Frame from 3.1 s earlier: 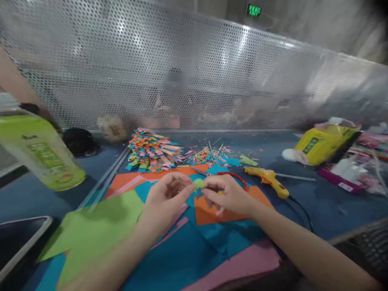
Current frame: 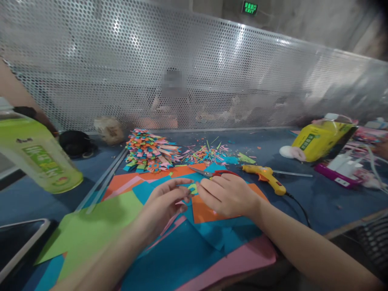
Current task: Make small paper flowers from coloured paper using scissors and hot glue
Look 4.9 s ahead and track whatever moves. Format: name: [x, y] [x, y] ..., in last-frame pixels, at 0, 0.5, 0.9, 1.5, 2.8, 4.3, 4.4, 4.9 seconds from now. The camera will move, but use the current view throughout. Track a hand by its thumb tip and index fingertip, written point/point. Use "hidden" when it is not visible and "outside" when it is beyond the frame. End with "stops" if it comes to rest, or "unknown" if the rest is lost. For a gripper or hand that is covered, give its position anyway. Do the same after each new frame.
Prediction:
small green paper disc: [193, 188] [194, 190] [193, 190] [193, 192] [194, 186] [202, 182] [203, 182] [203, 196]
left hand: [192, 191]/[192, 182] [192, 188]/[193, 183] [192, 190]/[192, 183] [192, 192]/[192, 182] [189, 181]/[192, 177] [189, 193]/[191, 173] [186, 194]/[191, 177] [181, 176]/[175, 165]
right hand: [206, 194]/[198, 190] [206, 196]/[198, 192] [206, 195]/[199, 191] [204, 198]/[198, 193] [196, 187]/[202, 191] [208, 181]/[207, 182] [207, 181]/[208, 183] [210, 192]/[205, 192]

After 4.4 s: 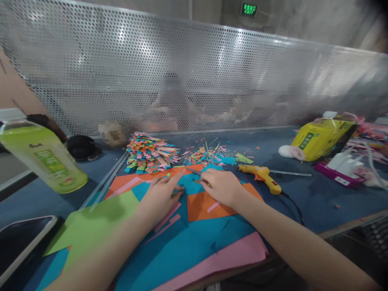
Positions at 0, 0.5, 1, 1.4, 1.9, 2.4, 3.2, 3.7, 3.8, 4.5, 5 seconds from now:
small green paper disc: [198, 182] [198, 195] stops
yellow hot glue gun: [261, 173] [261, 173] [261, 173] [261, 173] [258, 172] [242, 163] [227, 176] stops
left hand: [182, 193]/[187, 177] [176, 177]/[171, 166] [178, 180]/[173, 175] [173, 176]/[171, 174] [175, 177]/[174, 177] [178, 180]/[177, 183] stops
right hand: [202, 181]/[203, 183] [205, 192]/[200, 192] [191, 188]/[192, 189] [195, 184]/[197, 190] [252, 175]/[267, 179] [244, 179]/[254, 171] [237, 192]/[237, 185] [235, 193]/[235, 183] [236, 193]/[235, 184] [237, 192]/[238, 183] [237, 193]/[239, 184]

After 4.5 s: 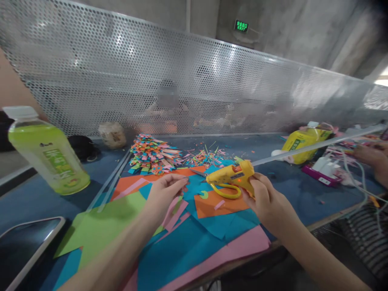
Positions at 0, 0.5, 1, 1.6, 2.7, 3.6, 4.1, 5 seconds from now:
small green paper disc: [204, 194] [204, 194] [204, 194] [204, 194] [204, 194] [203, 191] [204, 192] [208, 180]
small blue paper strip: [190, 183] [191, 182] [191, 182] [198, 183] [196, 182] [185, 176] [185, 175] [188, 176]
yellow hot glue gun: [236, 174] [237, 175] [237, 175] [237, 174] [261, 175] stops
left hand: [189, 178]/[186, 182] [189, 179]/[186, 181] [189, 178]/[186, 181] [196, 184]/[193, 183] [193, 180]/[191, 182] [184, 174]/[181, 174] [184, 174]/[181, 175] [188, 176]/[182, 173]
right hand: [245, 188]/[246, 180] [245, 189]/[247, 181] [246, 190]/[248, 182] [246, 188]/[248, 181] [213, 211]/[202, 200] [203, 197]/[202, 190] [203, 195]/[199, 187] [207, 177]/[202, 173]

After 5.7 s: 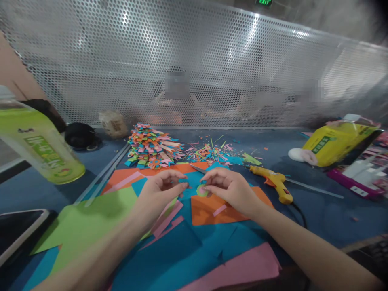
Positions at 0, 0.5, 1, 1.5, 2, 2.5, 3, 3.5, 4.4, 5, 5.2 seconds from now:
small green paper disc: [202, 191] [202, 193] [202, 194] [202, 196] [200, 199] [199, 197] [203, 186] [199, 194] [199, 196] [200, 196] [201, 194]
small blue paper strip: [190, 185] [191, 187] [191, 186] [189, 209] [184, 214] [186, 211] [191, 185] [194, 186] [197, 185] [198, 187] [201, 185]
left hand: [190, 185]/[184, 179] [191, 186]/[186, 181] [191, 184]/[188, 178] [197, 199]/[201, 188] [197, 203]/[201, 188] [196, 203]/[199, 187] [187, 182]/[187, 180] [195, 189]/[191, 180] [196, 188]/[190, 184] [197, 190]/[191, 185] [196, 190]/[193, 177]
right hand: [204, 188]/[205, 182] [204, 191]/[203, 182] [203, 191]/[202, 184] [220, 211]/[211, 218] [210, 221]/[211, 226] [213, 211]/[207, 209] [202, 188]/[208, 176] [199, 195]/[201, 181] [199, 198]/[200, 185] [199, 200]/[200, 185] [201, 197]/[200, 183]

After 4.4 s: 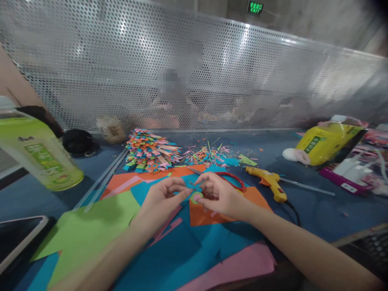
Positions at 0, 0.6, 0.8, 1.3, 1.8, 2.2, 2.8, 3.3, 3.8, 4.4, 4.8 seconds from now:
small green paper disc: [196, 198] [197, 198] [198, 195] [197, 194] [196, 191] [193, 201] [190, 193] [192, 194] [185, 183] [184, 184] [188, 190]
small blue paper strip: [194, 188] [196, 189] [198, 187] [196, 186] [198, 201] [201, 213] [195, 192] [197, 191] [192, 186] hidden hidden
yellow hot glue gun: [269, 179] [269, 179] [269, 179] [269, 179] [269, 179] [269, 179] [269, 179] [269, 179] [269, 179] [264, 173] [263, 161]
left hand: [194, 190]/[188, 187] [194, 192]/[189, 188] [194, 192]/[191, 179] [192, 190]/[188, 179] [179, 182]/[182, 182] [194, 191]/[193, 187] [187, 188]/[184, 182] [189, 192]/[187, 185] [184, 182]/[180, 181] [185, 182]/[179, 180] [189, 188]/[184, 184]
right hand: [197, 200]/[197, 187] [197, 201]/[197, 187] [199, 199]/[198, 185] [197, 195]/[197, 183] [205, 191]/[203, 190] [200, 197]/[199, 200] [194, 199]/[197, 196] [196, 195]/[198, 198] [205, 192]/[202, 196] [258, 174]/[272, 175] [261, 169]/[266, 170]

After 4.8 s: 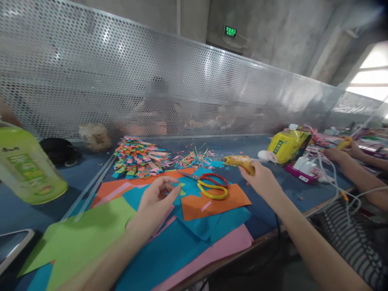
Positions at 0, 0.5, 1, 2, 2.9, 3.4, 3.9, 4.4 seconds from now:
small green paper disc: [182, 189] [180, 188] [181, 190] [182, 189] [183, 189] [182, 188] [181, 185] [174, 179]
yellow hot glue gun: [242, 162] [218, 173] [216, 176] [216, 176] [217, 177] [232, 161] [233, 167] [234, 174]
left hand: [183, 186]/[177, 184] [180, 186]/[177, 184] [181, 186]/[177, 184] [181, 186]/[177, 184] [183, 186]/[179, 184] [181, 184]/[178, 183] [180, 182]/[177, 181] [172, 177]/[168, 177]
right hand: [240, 169]/[245, 169] [223, 182]/[228, 176] [223, 185]/[225, 181] [228, 186]/[228, 181] [227, 185]/[229, 181] [233, 170]/[241, 164] [221, 172]/[221, 173] [193, 181]/[193, 185]

